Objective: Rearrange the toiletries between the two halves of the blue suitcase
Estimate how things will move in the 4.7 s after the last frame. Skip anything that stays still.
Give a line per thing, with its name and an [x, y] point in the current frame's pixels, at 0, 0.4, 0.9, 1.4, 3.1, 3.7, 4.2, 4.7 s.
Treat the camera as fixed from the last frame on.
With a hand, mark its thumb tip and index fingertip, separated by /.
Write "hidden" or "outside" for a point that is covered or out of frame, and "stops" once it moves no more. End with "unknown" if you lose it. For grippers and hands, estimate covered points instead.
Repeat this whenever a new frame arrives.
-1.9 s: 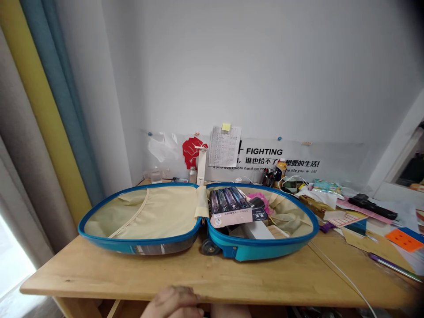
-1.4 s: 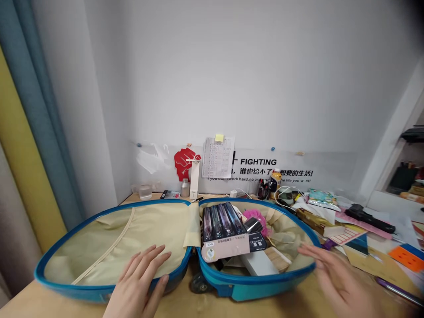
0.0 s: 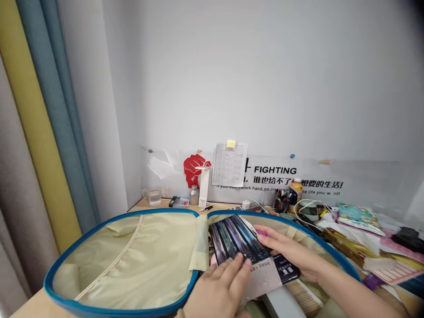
toothbrush multipack: [245, 252] [260, 244] [173, 212] [147, 235] [118, 237] stops
left hand: [242, 311]/[242, 261] [187, 308]/[192, 282] outside/[199, 295] [92, 289]/[109, 281] [113, 274]/[113, 265] [74, 304]/[92, 276] [72, 306]/[91, 281] [73, 306]/[90, 282]
right hand: [259, 232]/[251, 226] [269, 225]/[261, 212] [188, 201]/[182, 189] [154, 222]/[151, 213] outside unknown

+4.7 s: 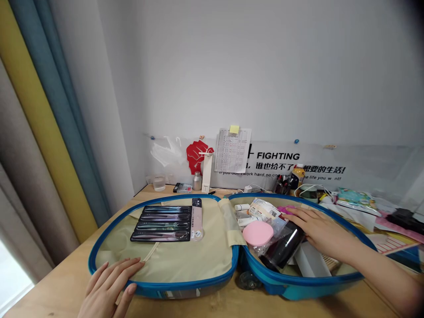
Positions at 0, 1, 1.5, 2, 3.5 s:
white plastic wipes packet: [265, 210] [265, 210] [264, 209] [240, 178] [133, 253]
left hand: [133, 283]/[141, 263] [132, 281]/[141, 263] [134, 282]/[142, 264] [136, 281]/[143, 262] [144, 256]/[149, 249]
right hand: [306, 229]/[281, 217] [258, 203]/[260, 204] [259, 206]/[263, 205] [243, 181]/[241, 174] [176, 249]/[162, 230]

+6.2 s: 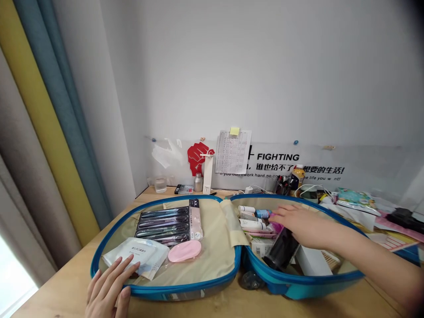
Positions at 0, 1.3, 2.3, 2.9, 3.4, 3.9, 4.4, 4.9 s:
glossy black cylindrical case: [282, 248] [184, 265] stops
magenta bath pouf: [278, 226] [278, 226] [278, 226] [284, 222] [285, 229] [285, 222] [181, 196] [127, 226]
left hand: [125, 286]/[137, 263] [125, 285]/[132, 258] [149, 283]/[157, 259] stops
right hand: [292, 227]/[267, 222] [200, 282]/[196, 250] [299, 234]/[295, 229] [280, 218]/[282, 207] [268, 218]/[256, 213] [290, 222]/[281, 211] [189, 194]/[189, 182] [136, 233]/[133, 212]

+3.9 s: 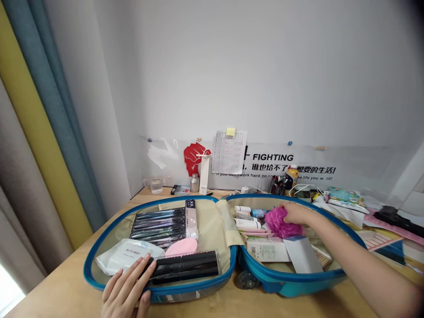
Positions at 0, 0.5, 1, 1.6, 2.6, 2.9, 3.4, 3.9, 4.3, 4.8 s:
magenta bath pouf: [282, 222] [179, 197] [124, 228] stops
pale grey and blue box: [303, 255] [303, 255] [303, 255] [303, 255] [285, 220] [221, 203] [160, 228] [118, 251] [119, 259] [119, 259]
right hand: [287, 222]/[277, 210] [187, 195]/[187, 183] [133, 235]/[130, 213] [264, 217]/[256, 213] [283, 224]/[286, 192] [223, 210]/[215, 186] [158, 240]/[153, 219] [112, 264]/[118, 244] [147, 224]/[141, 222] [279, 251]/[268, 240]

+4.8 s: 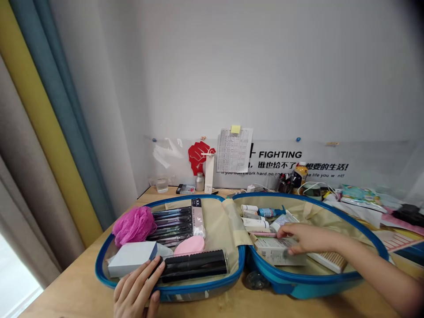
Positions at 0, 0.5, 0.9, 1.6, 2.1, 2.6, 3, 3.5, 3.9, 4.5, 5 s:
long white printed carton: [280, 250] [286, 245] [237, 185] [162, 206] stops
toothpaste tube with red and blue label: [284, 221] [284, 221] [284, 221] [284, 221] [284, 221] [284, 221] [276, 224] [279, 206] [210, 193] [170, 233] [170, 235]
right hand: [293, 252]/[279, 240] [304, 251]/[288, 237] [248, 191]/[246, 178] [174, 212]/[170, 197] [216, 183]/[212, 180] [278, 219]/[277, 221] [281, 230]/[269, 223] [280, 206]/[280, 201] [218, 184]/[220, 181] [186, 247]/[181, 232] [239, 192]/[238, 194]

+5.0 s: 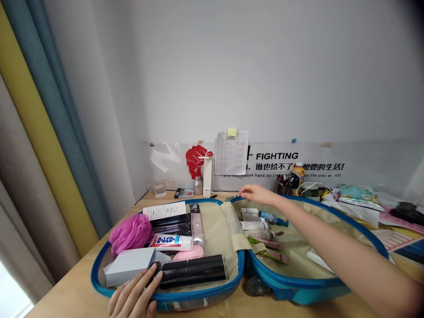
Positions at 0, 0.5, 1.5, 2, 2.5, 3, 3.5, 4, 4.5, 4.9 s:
small white tube: [254, 226] [253, 226] [180, 223] [166, 229] stops
small blue pump bottle: [272, 218] [272, 218] [272, 218] [272, 218] [271, 217] [269, 208] [185, 222] [154, 240] [159, 240] [159, 240]
right hand: [240, 196]/[238, 197] [265, 233]/[257, 226] [187, 226]/[188, 224] [186, 215]/[183, 213] [264, 216]/[258, 212] [271, 215]/[265, 209] [191, 229]/[186, 217] [157, 249]/[150, 239] [207, 191]/[203, 192] [268, 239]/[257, 230]

